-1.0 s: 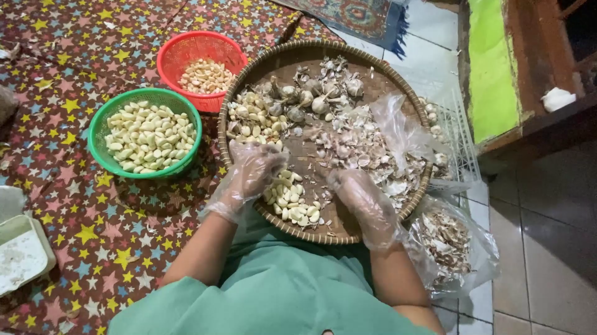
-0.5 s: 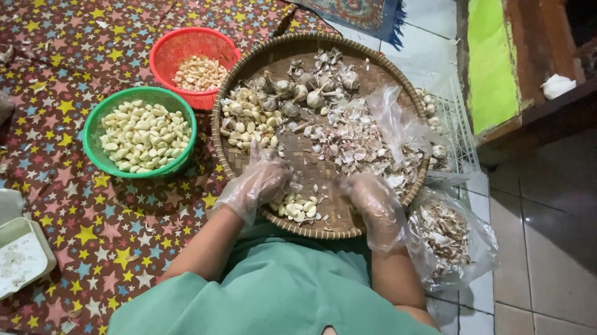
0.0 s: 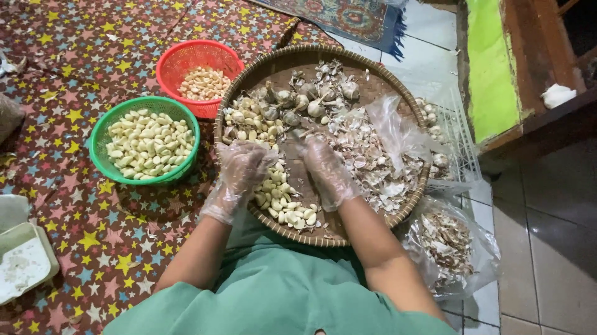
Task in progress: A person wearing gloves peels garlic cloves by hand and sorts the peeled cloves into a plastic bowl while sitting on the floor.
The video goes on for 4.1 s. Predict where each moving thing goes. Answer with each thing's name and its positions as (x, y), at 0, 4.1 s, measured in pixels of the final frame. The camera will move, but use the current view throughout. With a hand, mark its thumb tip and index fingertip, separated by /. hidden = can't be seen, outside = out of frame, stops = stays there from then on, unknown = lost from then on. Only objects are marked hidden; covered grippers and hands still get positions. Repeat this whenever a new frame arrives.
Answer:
left hand: (272, 160)/(268, 156) (277, 110)/(275, 113)
right hand: (299, 150)/(303, 149) (335, 144)/(347, 149)

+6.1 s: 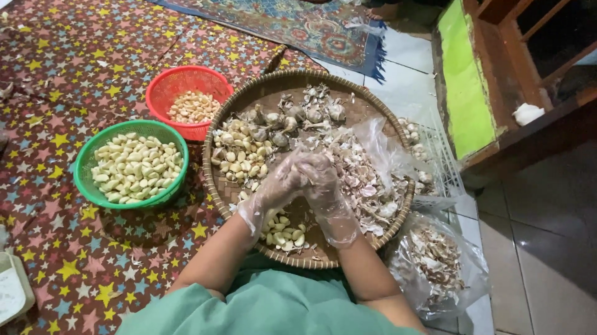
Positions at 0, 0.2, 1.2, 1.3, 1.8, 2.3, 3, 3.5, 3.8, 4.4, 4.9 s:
left hand: (318, 177)/(318, 145) (314, 181)/(310, 152) (307, 182)/(302, 150) (311, 186)/(303, 152) (317, 192)/(308, 158) (312, 195)/(311, 164) (316, 195)/(316, 168) (312, 183)/(303, 161) (305, 184)/(294, 158) (307, 189)/(306, 157) (311, 189)/(308, 159)
right hand: (291, 177)/(292, 164) (298, 182)/(307, 170) (326, 163)/(334, 162) (326, 159)/(339, 157) (305, 172)/(306, 168) (298, 184)/(302, 179) (299, 180)/(300, 182) (305, 173)/(307, 179) (307, 175)/(304, 172) (305, 171)/(301, 171) (304, 170)/(303, 167)

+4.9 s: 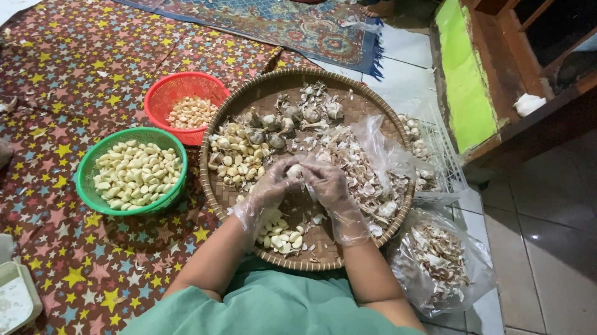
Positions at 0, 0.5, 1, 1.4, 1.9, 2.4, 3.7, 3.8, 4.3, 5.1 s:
left hand: (309, 188)/(306, 159) (301, 187)/(303, 165) (299, 184)/(302, 162) (304, 183)/(308, 159) (301, 198)/(312, 174) (300, 201)/(307, 177) (310, 188)/(312, 168) (308, 189)/(310, 168) (306, 186)/(306, 173) (304, 191)/(303, 166)
right hand: (302, 170)/(301, 167) (295, 173)/(292, 171) (308, 171)/(305, 172) (302, 169)/(299, 161) (299, 186)/(299, 181) (303, 182)/(297, 179) (298, 176)/(299, 172) (296, 177)/(297, 173) (301, 178)/(299, 179) (312, 172)/(311, 169)

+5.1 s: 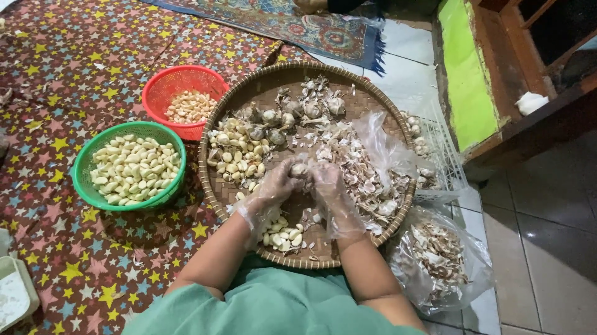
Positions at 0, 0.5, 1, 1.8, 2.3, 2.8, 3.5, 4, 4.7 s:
left hand: (304, 187)/(304, 162) (309, 178)/(302, 154) (302, 182)/(297, 162) (310, 188)/(314, 169) (301, 184)/(303, 166) (311, 186)/(310, 167) (299, 178)/(302, 170) (298, 179)/(301, 164) (305, 185)/(305, 158)
right hand: (313, 168)/(311, 165) (301, 167)/(299, 163) (303, 171)/(301, 169) (294, 174)/(296, 166) (303, 171)/(306, 174) (315, 164)/(313, 168) (298, 171)/(301, 171) (299, 171)/(300, 171) (314, 165)/(311, 161)

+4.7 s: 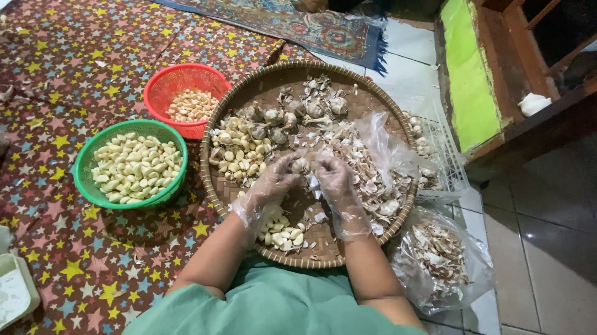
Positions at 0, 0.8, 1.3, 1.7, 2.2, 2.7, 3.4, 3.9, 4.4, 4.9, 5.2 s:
garlic bulb: (300, 166) (299, 168) (300, 169) (297, 176) (294, 180) (296, 178) (297, 170) (296, 175) (298, 182) (294, 221) (294, 221)
left hand: (306, 185)/(306, 158) (307, 181)/(308, 157) (313, 180)/(313, 155) (305, 196)/(306, 177) (299, 201)/(298, 189) (305, 195)/(310, 173) (308, 176)/(306, 175) (311, 177)/(314, 179) (302, 178)/(307, 180) (306, 173)/(305, 191) (300, 170)/(301, 191)
right hand: (315, 166)/(312, 161) (311, 168)/(308, 167) (291, 177)/(296, 164) (294, 178)/(297, 177) (287, 180)/(291, 175) (303, 175)/(300, 174) (295, 172)/(299, 163) (298, 175)/(293, 169) (315, 169)/(309, 164) (297, 172)/(296, 175) (307, 168)/(302, 170)

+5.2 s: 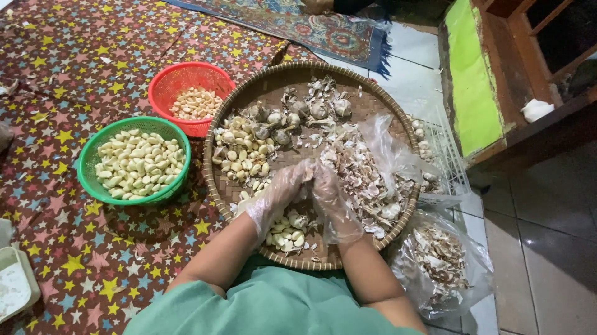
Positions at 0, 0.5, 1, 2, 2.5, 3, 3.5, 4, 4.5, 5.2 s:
left hand: (309, 168)/(309, 190) (312, 167)/(309, 176) (309, 175)/(310, 176) (308, 170)/(309, 167) (309, 169)/(311, 170) (309, 166)/(312, 170) (306, 165)/(310, 169) (313, 174)/(315, 167) (311, 166)/(313, 163) (308, 161)/(306, 171)
right hand: (314, 167)/(309, 169) (303, 178)/(300, 179) (312, 170)/(310, 168) (310, 169)/(304, 169) (305, 165)/(305, 179) (315, 175)/(307, 169) (304, 171)/(308, 162) (304, 171)/(306, 171) (308, 167)/(313, 164) (294, 182)/(297, 175)

